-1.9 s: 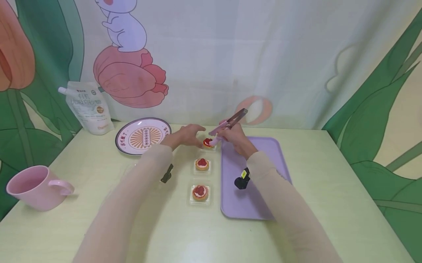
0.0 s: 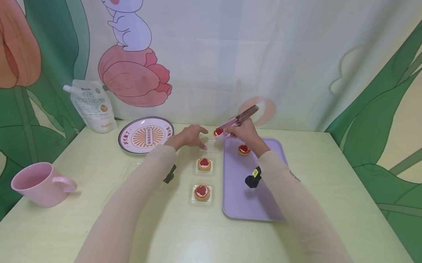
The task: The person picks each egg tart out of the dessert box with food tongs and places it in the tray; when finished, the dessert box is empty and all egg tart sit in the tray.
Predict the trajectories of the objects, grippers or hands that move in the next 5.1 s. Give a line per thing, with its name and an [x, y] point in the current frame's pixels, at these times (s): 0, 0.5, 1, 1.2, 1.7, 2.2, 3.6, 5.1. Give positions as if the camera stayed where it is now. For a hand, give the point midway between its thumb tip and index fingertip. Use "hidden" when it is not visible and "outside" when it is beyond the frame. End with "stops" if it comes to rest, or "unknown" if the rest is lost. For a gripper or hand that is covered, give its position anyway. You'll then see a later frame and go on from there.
pink-tipped metal food tongs: [237, 121] [264, 119] [281, 129] [282, 131] [276, 133] [279, 133] [280, 127] [224, 142]
egg tart with red topping: [220, 133] [245, 133] [260, 142] [260, 145] [258, 149] [262, 150] stops
right hand: [225, 126] [249, 125] [264, 135] [264, 137] [261, 139] [264, 139] [263, 133] [215, 149]

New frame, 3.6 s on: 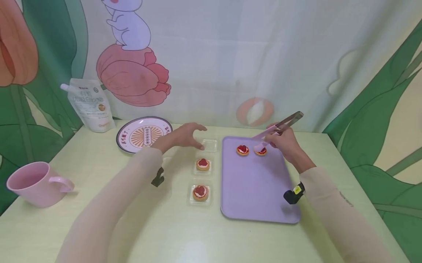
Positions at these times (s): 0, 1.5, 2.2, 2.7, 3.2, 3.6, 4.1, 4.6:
pink-tipped metal food tongs: [278, 128] [223, 142] [220, 145] [219, 146] [226, 139] [249, 129] [264, 137] [264, 144]
egg tart with red topping: [202, 164] [202, 164] [203, 164] [204, 164] [208, 156] [226, 144] [242, 153] [245, 162]
left hand: [206, 138] [199, 159] stops
right hand: [262, 133] [213, 149] [211, 151] [210, 153] [215, 146] [233, 136] [247, 143] [248, 151]

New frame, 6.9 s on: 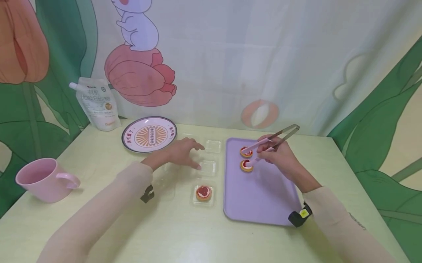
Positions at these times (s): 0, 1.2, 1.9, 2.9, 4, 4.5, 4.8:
pink-tipped metal food tongs: [271, 142] [232, 161] [221, 169] [222, 172] [280, 141] [288, 146] [286, 148]
egg tart with red topping: [203, 193] [203, 193] [203, 193] [204, 193] [252, 153] [264, 162] [264, 165]
left hand: [203, 156] [200, 185] stops
right hand: [254, 147] [220, 169] [211, 176] [212, 179] [260, 145] [270, 151] [268, 154]

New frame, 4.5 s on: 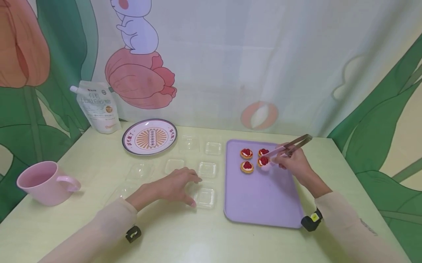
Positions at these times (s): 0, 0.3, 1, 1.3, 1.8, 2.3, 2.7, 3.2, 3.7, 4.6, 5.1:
pink-tipped metal food tongs: [288, 148] [286, 149] [289, 148] [296, 142] [317, 148] [324, 158] [322, 162] [318, 168] [315, 171] [317, 174] [316, 176]
right hand: [270, 152] [268, 155] [273, 151] [279, 146] [298, 144] [311, 152] [312, 159] [312, 170] [310, 174] stops

